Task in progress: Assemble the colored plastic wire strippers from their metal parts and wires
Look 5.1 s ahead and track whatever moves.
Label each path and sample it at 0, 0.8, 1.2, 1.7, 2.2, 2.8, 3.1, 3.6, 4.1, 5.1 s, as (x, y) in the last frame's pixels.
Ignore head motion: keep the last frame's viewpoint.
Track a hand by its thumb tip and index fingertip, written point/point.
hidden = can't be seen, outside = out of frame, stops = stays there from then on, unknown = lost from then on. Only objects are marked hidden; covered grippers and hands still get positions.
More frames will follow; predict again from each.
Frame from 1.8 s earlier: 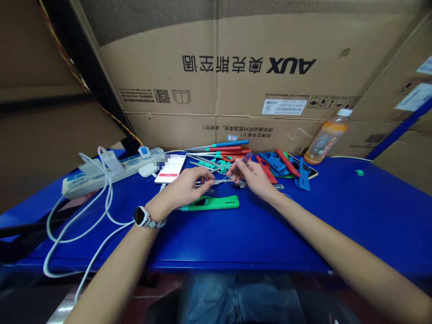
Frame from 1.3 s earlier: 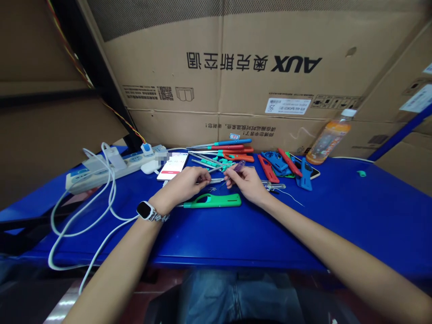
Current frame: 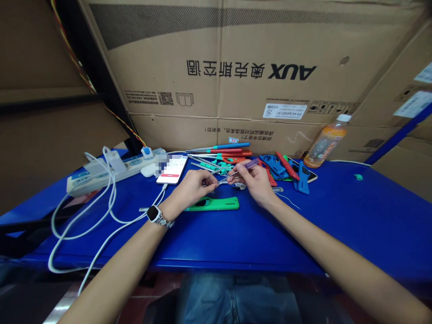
green long-nozzle lighter: (211, 204) (211, 204) (211, 204) (211, 204) (211, 204) (211, 204) (211, 204) (211, 204) (225, 202) (225, 202)
purple-handled screwdriver: (240, 170) (241, 170) (243, 169) (243, 167) (241, 171) (242, 169) (243, 168) (242, 167) (249, 165) (240, 173)
left hand: (217, 185)/(217, 187) (220, 187)/(219, 190) (222, 187)/(219, 192) (223, 187)/(221, 191) (221, 187)/(219, 192) (222, 187)/(221, 191) (222, 187)/(220, 192) (222, 187)/(221, 192) (239, 207)/(234, 193) (235, 207)/(233, 202)
right hand: (236, 165)/(235, 169) (237, 165)/(237, 171) (238, 165)/(238, 170) (236, 165)/(237, 171) (234, 167)/(235, 172) (234, 165)/(235, 172) (234, 166)/(235, 172) (233, 166)/(235, 172) (238, 162)/(242, 172) (229, 175)/(236, 183)

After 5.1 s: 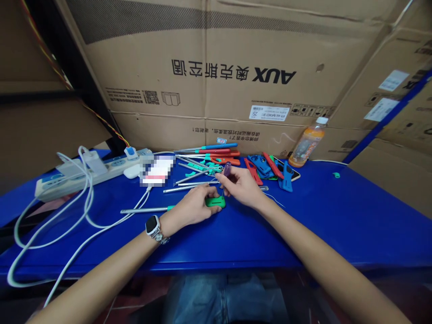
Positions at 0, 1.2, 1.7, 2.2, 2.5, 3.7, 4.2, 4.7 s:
green long-nozzle lighter: (211, 202) (202, 204) stops
left hand: (222, 208)/(220, 202) (233, 166)/(238, 166) (235, 166)/(238, 167) (238, 166)/(237, 166) (237, 168)/(240, 161) (229, 167)/(235, 164) (233, 169)/(237, 168) (234, 166)/(231, 170)
right hand: (214, 176)/(222, 183) (226, 177)/(224, 181) (220, 179)/(218, 174) (216, 178)/(219, 171) (221, 179)/(229, 179) (222, 179)/(221, 178) (221, 181)/(220, 177) (217, 178)/(216, 175)

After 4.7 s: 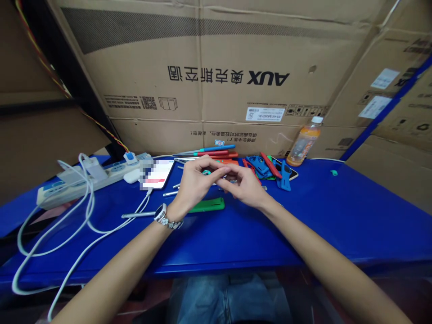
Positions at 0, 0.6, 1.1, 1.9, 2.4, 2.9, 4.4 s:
green long-nozzle lighter: (202, 206) (210, 199) (209, 201) (201, 202) (212, 183) (213, 165) (218, 144)
purple-handled screwdriver: hidden (225, 179) (226, 178) (233, 190) (234, 197) (235, 203) (235, 203)
left hand: (231, 168)/(229, 171) (221, 205)/(224, 197) (224, 207)/(224, 202) (206, 209)/(206, 197) (208, 187)/(212, 174) (161, 179)/(167, 172) (201, 153)/(209, 148)
right hand: (215, 180)/(215, 177) (218, 185)/(229, 181) (226, 171)/(218, 166) (223, 191)/(226, 195) (213, 194)/(213, 183) (218, 174)/(220, 169) (231, 155)/(228, 147)

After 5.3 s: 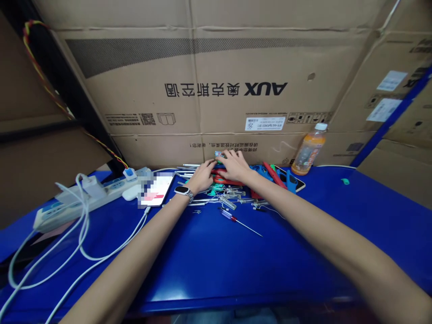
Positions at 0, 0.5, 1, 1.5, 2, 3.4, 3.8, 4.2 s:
red plastic casing half: (255, 193) (255, 193) (255, 193) (255, 193) (255, 193) (255, 193) (259, 181) (256, 182)
left hand: (210, 174)/(217, 162) (205, 168)/(212, 165) (195, 185)/(202, 186) (196, 178)/(199, 181) (202, 177)/(202, 176) (234, 189)/(236, 190) (244, 182)/(246, 184) (243, 184)/(241, 187)
right hand: (219, 170)/(216, 160) (220, 179)/(218, 170) (223, 175)/(225, 177) (223, 177)/(225, 175) (223, 177)/(223, 175) (257, 187)/(257, 186) (251, 188)/(259, 184) (249, 187)/(259, 184)

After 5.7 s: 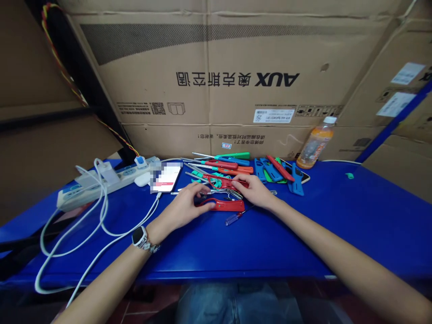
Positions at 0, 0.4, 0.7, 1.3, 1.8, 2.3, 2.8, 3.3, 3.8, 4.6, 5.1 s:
red plastic casing half: (223, 205) (221, 206) (218, 205) (224, 166) (226, 172) stops
red plastic casing half: (226, 184) (224, 183) (215, 181) (222, 207) (218, 207) stops
clear fuel tank with wire: hidden hidden hidden hidden hidden hidden hidden (233, 176) (233, 180) (235, 179) (239, 205)
left hand: (214, 202)/(210, 193) (218, 188)/(222, 178) (204, 185)/(207, 179) (217, 212)/(217, 204) (209, 183)/(209, 184) (210, 178)/(215, 176) (211, 175)/(214, 176) (213, 170)/(216, 167) (216, 173)/(223, 163) (210, 170)/(215, 163) (212, 167)/(216, 161)
right hand: (231, 181)/(231, 187) (232, 180)/(231, 183) (224, 212)/(225, 203) (229, 172)/(233, 170) (228, 189)/(234, 189) (229, 186)/(232, 184) (232, 174)/(231, 177) (227, 170)/(226, 172) (222, 187)/(225, 170) (229, 185)/(227, 176) (225, 183)/(228, 177)

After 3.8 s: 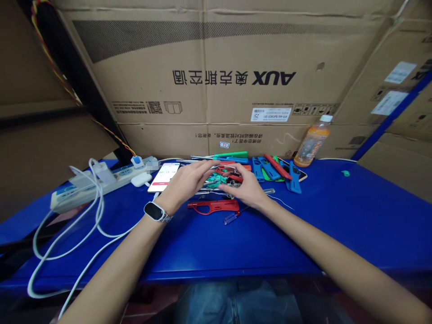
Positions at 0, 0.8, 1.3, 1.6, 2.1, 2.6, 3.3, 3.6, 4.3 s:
clear fuel tank with wire: (232, 179) (233, 179) (237, 204) (237, 204) (234, 198) (237, 190) (232, 188) (233, 186) (233, 197)
left hand: (214, 172)/(221, 163) (208, 169)/(213, 162) (210, 167)/(214, 160) (209, 165)/(213, 159) (202, 182)/(202, 183) (205, 186)/(203, 189) (208, 181)/(207, 182) (208, 185)/(207, 186) (205, 202)/(205, 206)
right hand: (220, 186)/(223, 169) (227, 184)/(226, 175) (223, 183)/(226, 176) (226, 177)/(227, 176) (229, 203)/(229, 189) (230, 195)/(229, 190) (222, 195)/(222, 187) (227, 189)/(225, 188) (227, 202)/(234, 203)

